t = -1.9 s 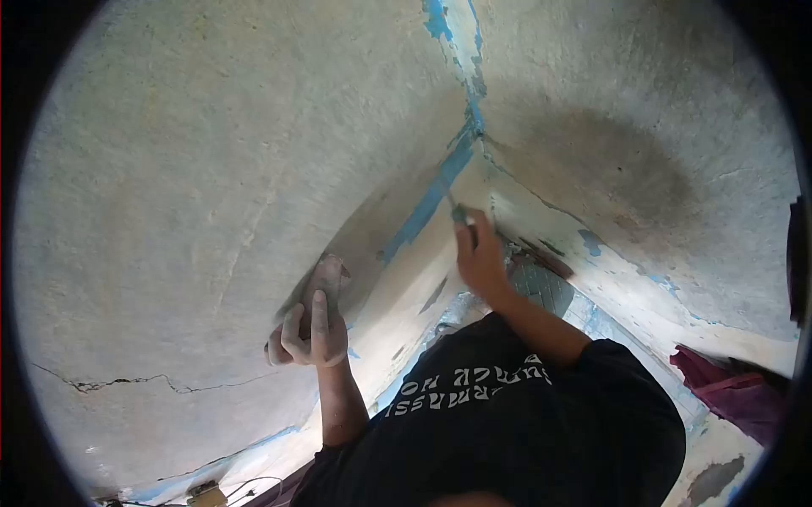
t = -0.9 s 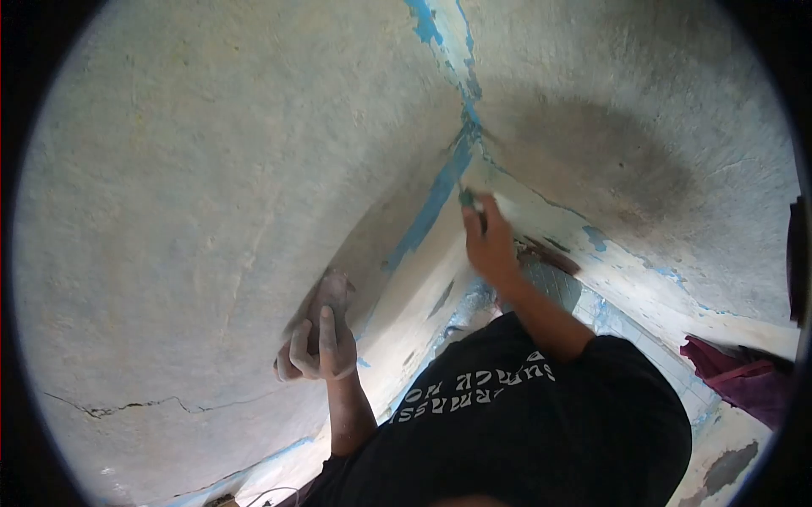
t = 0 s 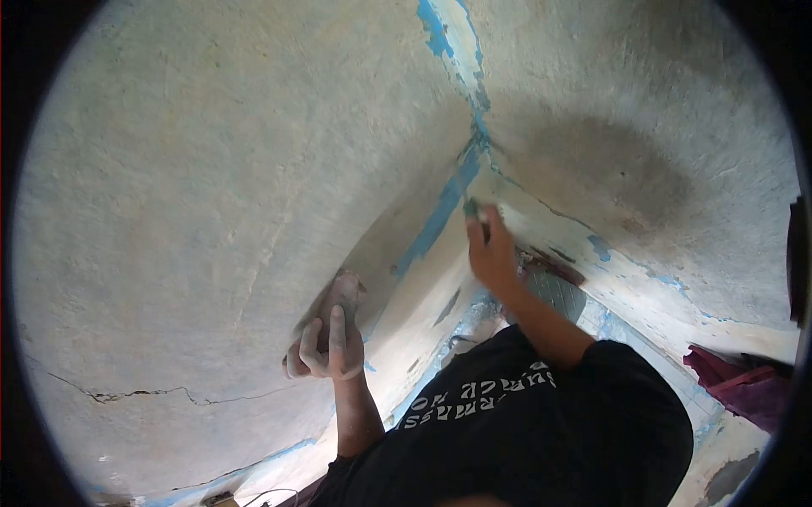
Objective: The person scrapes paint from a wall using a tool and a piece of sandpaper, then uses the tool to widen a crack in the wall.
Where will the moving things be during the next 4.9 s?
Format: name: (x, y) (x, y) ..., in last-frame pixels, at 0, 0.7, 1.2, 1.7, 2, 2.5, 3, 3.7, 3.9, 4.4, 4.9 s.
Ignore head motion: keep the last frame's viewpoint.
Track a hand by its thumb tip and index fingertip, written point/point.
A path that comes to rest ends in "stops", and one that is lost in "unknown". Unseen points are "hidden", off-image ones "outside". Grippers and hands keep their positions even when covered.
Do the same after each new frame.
paint scraper with teal handle: (469, 207) (473, 206) (472, 207) (475, 199) (479, 196) (489, 174) (492, 172) (479, 199) (490, 175) (483, 195) (482, 197)
right hand: (470, 220)/(476, 207) (476, 213)/(480, 201) (474, 216)/(476, 204) (479, 213)/(481, 205) (477, 207)/(482, 199) (484, 195)/(490, 186) (487, 197)/(491, 186) (479, 206)/(482, 194) (488, 192)/(489, 181) (483, 210)/(485, 196) (483, 212)/(487, 196)

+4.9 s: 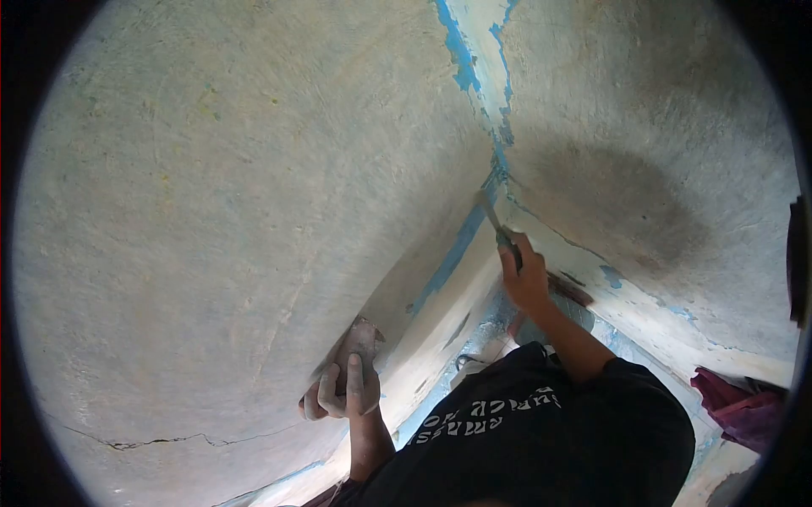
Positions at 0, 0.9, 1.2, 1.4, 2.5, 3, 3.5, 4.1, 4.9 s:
paint scraper with teal handle: (500, 233) (506, 212) (500, 233) (503, 231) (495, 246) (500, 233) (505, 212) stops
right hand: (501, 249)/(505, 231) (508, 232)/(512, 215) (503, 246)/(504, 229) (503, 239)/(507, 223) (499, 252)/(502, 238) (498, 250)/(500, 237) (502, 236)/(508, 222) (506, 226)/(510, 214) (505, 227)/(510, 213)

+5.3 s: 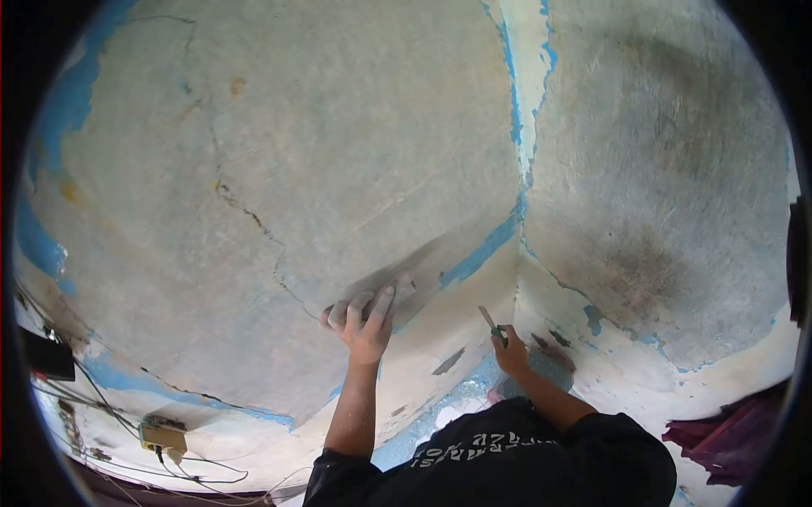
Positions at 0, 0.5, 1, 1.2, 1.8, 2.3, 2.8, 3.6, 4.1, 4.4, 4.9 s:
paint scraper with teal handle: (495, 330) (495, 316) (453, 168) (453, 210) (497, 301) (515, 298) (514, 300) (495, 307) (492, 307) (480, 310) (482, 317)
folded piece of sandpaper: (384, 295) (347, 307) (323, 131) (357, 143) (415, 137) (409, 148) (360, 147) (175, 167) (193, 194) (185, 200) (88, 150)
left hand: (386, 302)/(391, 293) (353, 315)/(355, 306) (312, 160)/(326, 127) (340, 169)/(359, 138) (396, 153)/(419, 136) (389, 158)/(410, 149) (342, 164)/(362, 148) (182, 187)/(172, 156) (214, 210)/(198, 193) (197, 211)/(181, 191) (94, 166)/(78, 149)
right hand: (494, 338)/(500, 329) (495, 328)/(500, 314) (458, 189)/(457, 162) (457, 227)/(458, 203) (502, 316)/(500, 299) (519, 312)/(526, 285) (521, 314)/(527, 285) (502, 320)/(504, 293) (499, 320)/(500, 295) (487, 323)/(486, 298) (489, 328)/(488, 304)

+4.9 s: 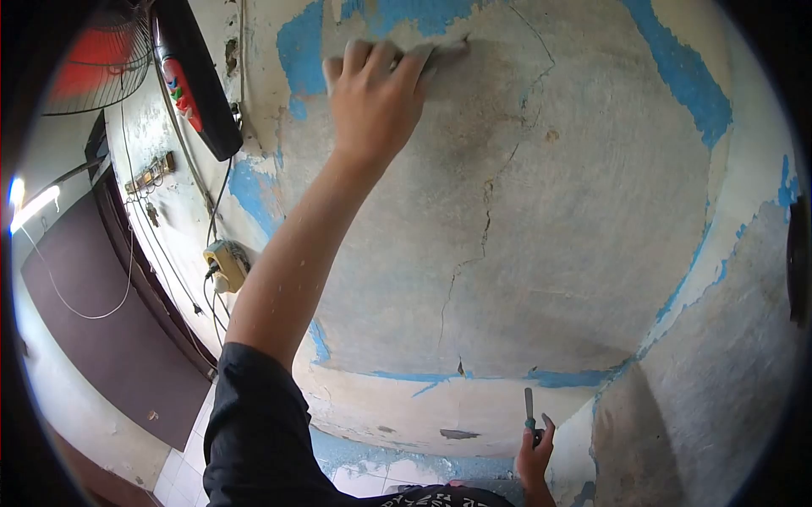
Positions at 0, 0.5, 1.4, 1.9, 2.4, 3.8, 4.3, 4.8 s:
paint scraper with teal handle: (530, 421) (528, 428) (519, 427) (530, 389) (485, 103) (440, 63) (439, 61) (434, 54)
folded piece of sandpaper: (426, 58) (417, 47) (405, 36) (421, 38) (329, 85) stops
left hand: (419, 71)/(421, 48) (401, 58)/(409, 36) (381, 43)/(392, 24) (402, 43)/(410, 23) (326, 96)/(325, 72) stops
right hand: (528, 432)/(543, 416) (527, 440)/(543, 424) (518, 439)/(532, 423) (528, 405)/(544, 387) (498, 133)/(499, 99) (451, 79)/(457, 66) (455, 92)/(456, 67) (456, 79)/(452, 49)

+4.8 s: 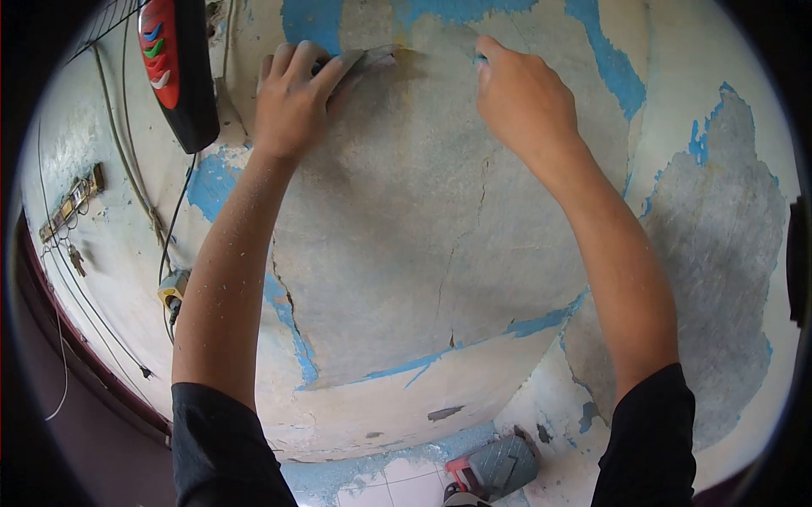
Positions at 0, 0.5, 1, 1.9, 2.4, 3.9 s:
right hand: (499, 76)/(486, 49) (505, 93)/(487, 62) (502, 85)/(485, 54) (489, 65)/(473, 37) (480, 71)/(481, 58) (487, 72)/(476, 35)

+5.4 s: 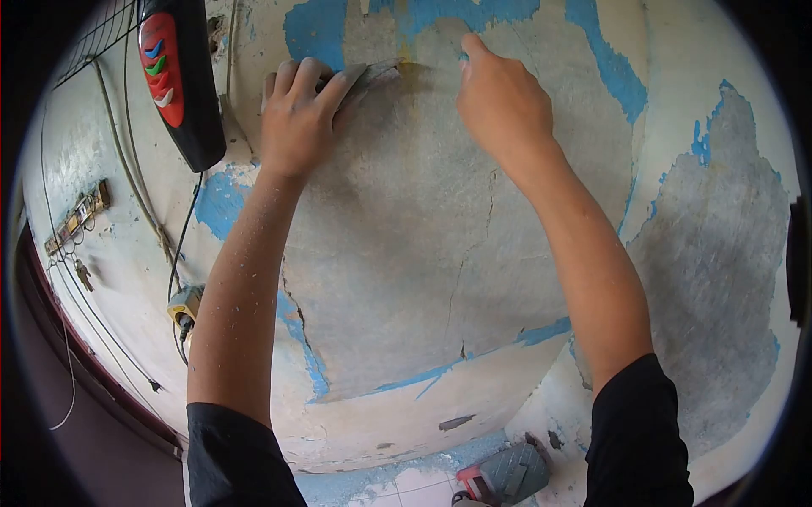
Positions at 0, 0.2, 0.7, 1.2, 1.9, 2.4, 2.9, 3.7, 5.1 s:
paint scraper with teal handle: (461, 46) (461, 53) (470, 64) (466, 67) (459, 60) (461, 44) (456, 350) (486, 383) (466, 373)
folded piece of sandpaper: (363, 80) (363, 81) (363, 82) (362, 82) (360, 82) (363, 82) (358, 83) (397, 397) (409, 395)
left hand: (349, 96)/(361, 67) (349, 94)/(359, 64) (350, 92)/(358, 65) (346, 92)/(354, 61) (353, 93)/(359, 66) (349, 95)/(357, 66) (351, 92)/(355, 69) (407, 400)/(394, 397) (414, 394)/(409, 397)
right hand: (470, 75)/(473, 62) (487, 78)/(474, 45) (479, 80)/(477, 59) (488, 90)/(478, 64) (485, 97)/(472, 64) (468, 75)/(472, 57) (457, 364)/(459, 344) (491, 391)/(494, 378) (475, 375)/(471, 370)

